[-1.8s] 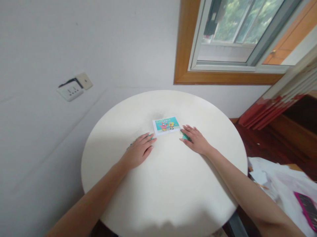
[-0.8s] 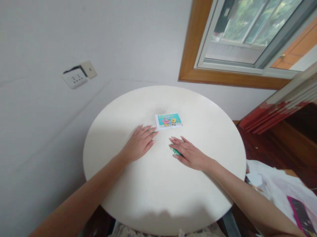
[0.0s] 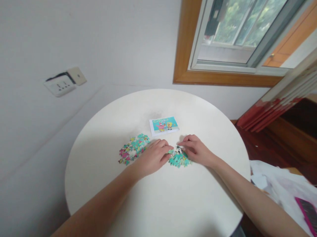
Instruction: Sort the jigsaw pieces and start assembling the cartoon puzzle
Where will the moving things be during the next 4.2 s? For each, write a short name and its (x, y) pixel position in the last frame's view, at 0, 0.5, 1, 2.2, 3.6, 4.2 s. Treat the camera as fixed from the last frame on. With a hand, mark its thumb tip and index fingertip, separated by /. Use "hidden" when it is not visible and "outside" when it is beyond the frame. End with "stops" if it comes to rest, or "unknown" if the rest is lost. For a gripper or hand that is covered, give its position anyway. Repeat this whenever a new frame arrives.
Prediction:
left hand: (171, 156)/(174, 152) (174, 167)/(177, 156) (172, 163)/(177, 156) (168, 155)/(173, 155) (171, 166)/(174, 154) (169, 159)/(171, 159)
right hand: (186, 150)/(177, 145) (186, 151)/(179, 147) (188, 153)/(181, 151) (182, 158)/(176, 154) (179, 162)/(175, 152) (182, 155)/(180, 154)

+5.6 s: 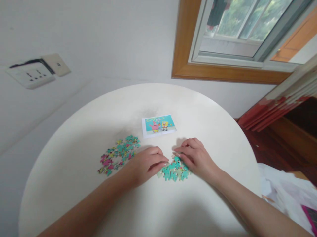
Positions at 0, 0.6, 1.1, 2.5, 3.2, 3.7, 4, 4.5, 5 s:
bunch of teal and green jigsaw pieces: (175, 170) (175, 171) (175, 173) (176, 173) (177, 171) (180, 170) (180, 168) stops
pale green jigsaw piece: hidden (160, 171) (160, 171) (155, 168) (153, 171) (151, 174) (152, 178) (166, 182) (163, 183)
left hand: (164, 163)/(169, 164) (160, 160)/(168, 159) (158, 176)/(159, 166) (147, 170)/(151, 167) (148, 179)/(147, 175) (148, 178)/(151, 174) (150, 183)/(152, 180) (162, 187)/(168, 184) (157, 160)/(166, 159)
right hand: (180, 154)/(175, 151) (179, 156)/(178, 155) (179, 158)/(176, 154) (178, 165)/(172, 163) (173, 175)/(166, 168) (180, 162)/(171, 160) (187, 157)/(179, 155) (191, 157)/(186, 158) (197, 152)/(189, 152)

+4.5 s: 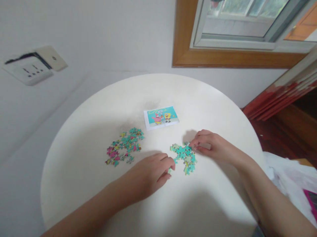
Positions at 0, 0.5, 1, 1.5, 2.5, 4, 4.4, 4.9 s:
left hand: (167, 175)/(172, 173) (161, 151)/(170, 149) (176, 180)/(185, 159) (178, 190)/(189, 179) (170, 179)/(181, 162) (170, 186)/(182, 164) (181, 201)/(191, 173) (186, 194)/(194, 175)
right hand: (195, 147)/(189, 148) (200, 142)/(192, 143) (196, 148)/(186, 145) (197, 141)/(189, 136) (187, 148)/(181, 140) (191, 160)/(191, 141) (194, 156)/(194, 141) (204, 136)/(200, 135)

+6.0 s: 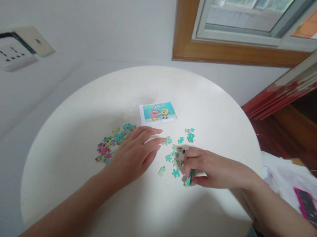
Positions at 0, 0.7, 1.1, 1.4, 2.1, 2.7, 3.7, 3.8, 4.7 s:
teal jigsaw piece: (187, 179) (190, 142) (189, 139) (199, 130) (192, 135) (198, 135) hidden hidden hidden
right hand: (192, 180)/(188, 183) (192, 144)/(191, 145) (191, 139)/(190, 141) (200, 129)/(197, 130) (194, 141)/(191, 139) (201, 135)/(200, 136) (192, 130)/(189, 128) (192, 131)/(188, 129) (180, 143)/(174, 136)

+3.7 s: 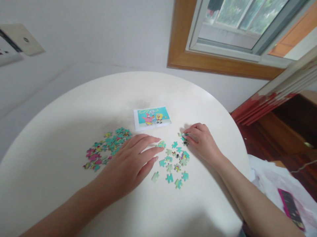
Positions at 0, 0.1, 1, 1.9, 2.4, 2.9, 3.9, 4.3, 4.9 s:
light green jigsaw piece: hidden (163, 146) (163, 146) (163, 146) (165, 150) (164, 150) (166, 147) (174, 141) (168, 143)
left hand: (154, 157)/(163, 150) (154, 156)/(163, 151) (152, 152)/(158, 146) (154, 156)/(162, 148) (156, 154)/(163, 148) (160, 152)/(163, 147) (159, 147)/(162, 145) (152, 141)/(155, 139) (157, 145)/(158, 145)
right hand: (186, 136)/(183, 133) (186, 136)/(182, 134) (175, 148)/(168, 141) (171, 149)/(165, 143) (170, 151)/(168, 149) (169, 152)/(167, 148) (171, 149)/(168, 148) (177, 143)/(171, 143) (172, 145)/(169, 144)

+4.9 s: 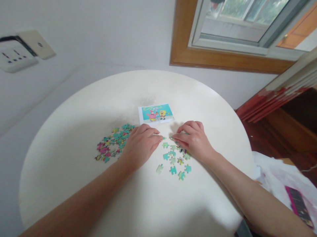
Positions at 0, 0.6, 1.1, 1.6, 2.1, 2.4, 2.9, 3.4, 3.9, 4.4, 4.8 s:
teal jigsaw piece: hidden hidden hidden (189, 151) (189, 151) (188, 155) (189, 161) (173, 154) (174, 154) stops
left hand: (161, 140)/(161, 139) (162, 145)/(166, 140) (163, 150)/(166, 146) (157, 140)/(161, 137) (157, 140)/(161, 138) (157, 141)/(162, 139) (168, 157)/(172, 155) (167, 158)/(169, 152) (168, 159)/(170, 153) (169, 160)/(171, 154) (171, 160)/(174, 154)
right hand: (175, 140)/(172, 139) (179, 138)/(173, 136) (193, 127)/(186, 125) (199, 123)/(195, 120) (191, 160)/(185, 156) (190, 161)/(187, 159) (190, 164)/(189, 162) (175, 159)/(174, 153) (179, 156)/(175, 155) stops

